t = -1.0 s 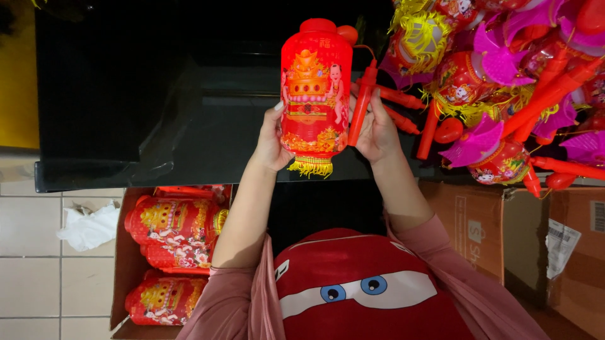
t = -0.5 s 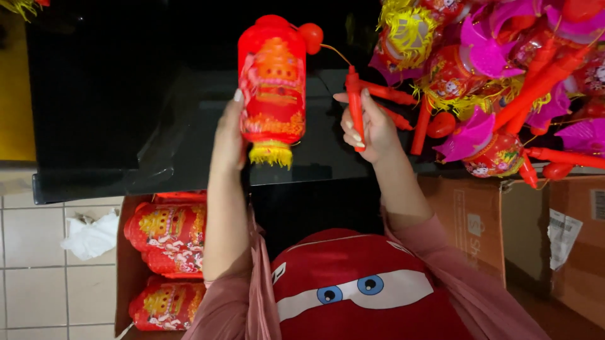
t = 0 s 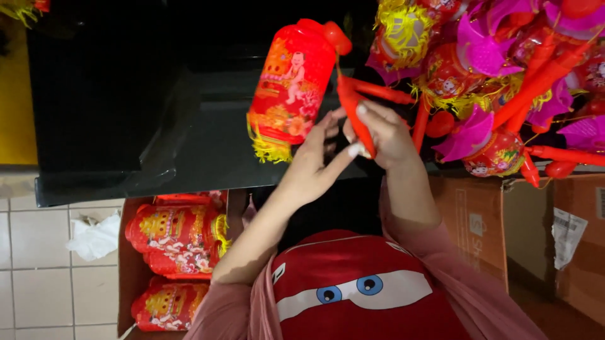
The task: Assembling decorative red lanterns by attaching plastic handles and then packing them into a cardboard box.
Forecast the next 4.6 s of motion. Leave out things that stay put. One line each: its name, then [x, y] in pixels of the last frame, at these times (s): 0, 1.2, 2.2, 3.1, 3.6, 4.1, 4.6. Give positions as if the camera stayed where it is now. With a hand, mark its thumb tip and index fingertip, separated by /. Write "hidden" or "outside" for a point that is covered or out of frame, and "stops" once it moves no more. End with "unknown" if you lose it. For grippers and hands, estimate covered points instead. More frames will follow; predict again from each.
red plastic handle tube: [357, 121] [355, 125] [339, 127] [326, 123] [324, 116] outside [329, 51]
red handle cap on cord: [343, 83] [315, 102] [318, 91] [306, 91] [311, 85] [307, 88] [286, 87]
blue and white battery: hidden hidden hidden hidden [311, 111] [302, 113] [294, 109]
left hand: [361, 151]/[335, 111] [327, 114]/[330, 97] [327, 94]/[333, 88] [301, 87]/[313, 87] [307, 86]/[322, 85] [299, 91]/[317, 86] [285, 90]/[298, 81]
right hand: [360, 109]/[344, 102] [395, 137]/[374, 119] [352, 135]/[343, 116] [327, 133]/[326, 120] [340, 108]/[340, 105] outside [315, 107]/[316, 90]

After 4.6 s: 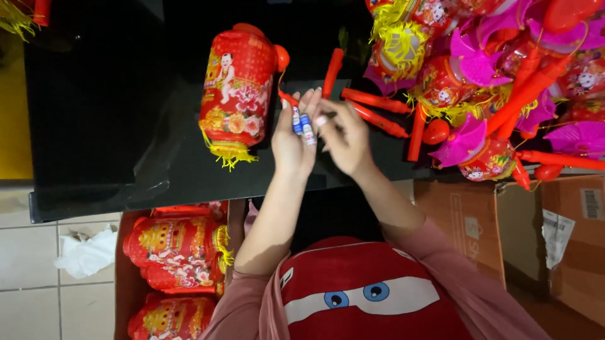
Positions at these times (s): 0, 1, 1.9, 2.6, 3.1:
red plastic handle tube: [333, 73] [333, 73] [345, 93] [338, 125] [335, 114]
red handle cap on cord: [288, 99] [299, 107] [295, 106] [297, 110] [300, 112]
blue and white battery: [297, 120] [299, 25] [302, 34] stops
blue and white battery: [307, 130] hidden [301, 59] stops
left hand: [288, 102]/[300, 93] [303, 113]/[305, 104] [293, 111]/[294, 101] [298, 115]/[297, 110] [298, 116]/[298, 110]
right hand: [319, 118]/[319, 102] [308, 39]/[310, 25] [339, 102]/[372, 61] [331, 134]/[349, 125] [343, 128]/[337, 105]

